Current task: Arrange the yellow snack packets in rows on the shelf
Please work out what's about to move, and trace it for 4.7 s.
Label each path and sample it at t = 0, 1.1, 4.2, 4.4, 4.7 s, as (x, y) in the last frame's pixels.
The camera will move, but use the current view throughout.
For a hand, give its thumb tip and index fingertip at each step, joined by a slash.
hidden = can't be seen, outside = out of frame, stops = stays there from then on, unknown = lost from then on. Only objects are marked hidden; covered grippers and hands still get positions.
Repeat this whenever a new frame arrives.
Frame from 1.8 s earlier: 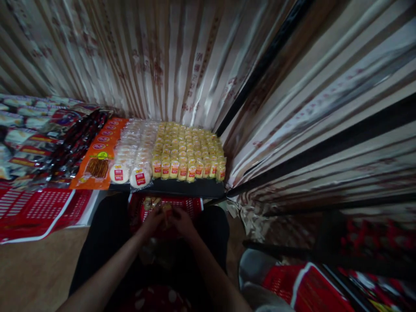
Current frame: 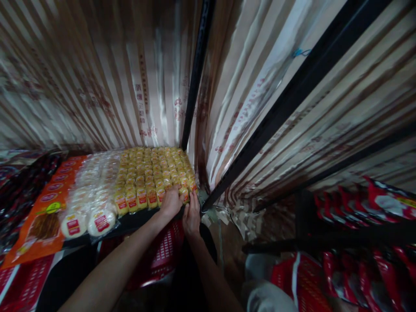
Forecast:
yellow snack packet with red label: hidden hidden (134, 250) (138, 251) (145, 247)
right hand: (188, 204)/(190, 191) (185, 201)/(188, 189) (141, 244)/(139, 245) (144, 246)/(143, 246) (152, 239)/(153, 232)

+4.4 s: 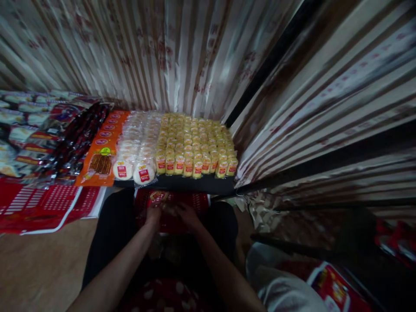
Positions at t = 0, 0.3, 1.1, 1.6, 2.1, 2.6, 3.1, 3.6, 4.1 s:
yellow snack packet with red label: (168, 208) (177, 208) (190, 203) (198, 202) (205, 192) (217, 175) (217, 170) stops
left hand: (164, 204)/(164, 200) (168, 208)/(167, 200) (185, 210)/(179, 208) (193, 208)/(189, 204) (203, 188)/(205, 186) (215, 181)/(218, 171) (217, 184)/(220, 177) (217, 185)/(220, 177) (218, 187)/(219, 179)
right hand: (174, 207)/(172, 206) (186, 204)/(185, 198) (201, 203)/(206, 188) (207, 201)/(205, 196) (204, 200)/(210, 187) (216, 183)/(221, 177) (218, 181)/(218, 178) stops

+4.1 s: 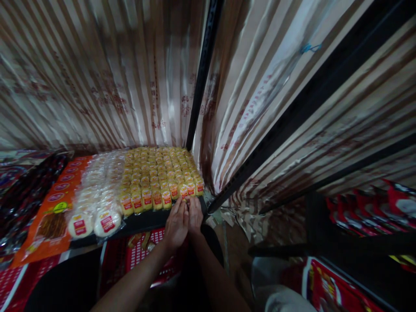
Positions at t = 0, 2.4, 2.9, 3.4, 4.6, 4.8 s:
yellow snack packet with red label: hidden hidden (141, 249) (154, 243) (174, 204) (175, 202)

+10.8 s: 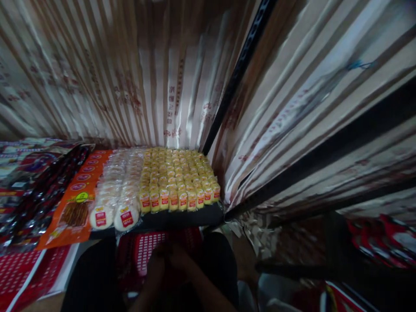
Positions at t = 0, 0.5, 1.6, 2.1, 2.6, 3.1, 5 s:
yellow snack packet with red label: hidden (172, 264) (188, 221) (173, 213) (173, 206) stops
left hand: (167, 251)/(171, 249) (170, 272)/(173, 261) (192, 230)/(190, 225) (171, 220)/(170, 216) (171, 212)/(169, 209) (172, 211)/(169, 210) unknown
right hand: (165, 255)/(161, 254) (177, 272)/(171, 265) (193, 227)/(192, 220) (178, 221)/(177, 213) (185, 214)/(181, 205) (186, 217)/(180, 204) unknown

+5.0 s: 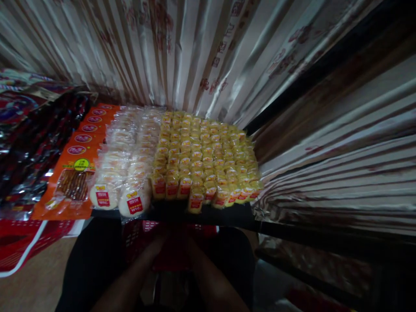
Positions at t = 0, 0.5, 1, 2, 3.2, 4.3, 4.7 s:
yellow snack packet with red label: hidden hidden hidden (177, 252) (177, 202) (181, 200) (182, 198)

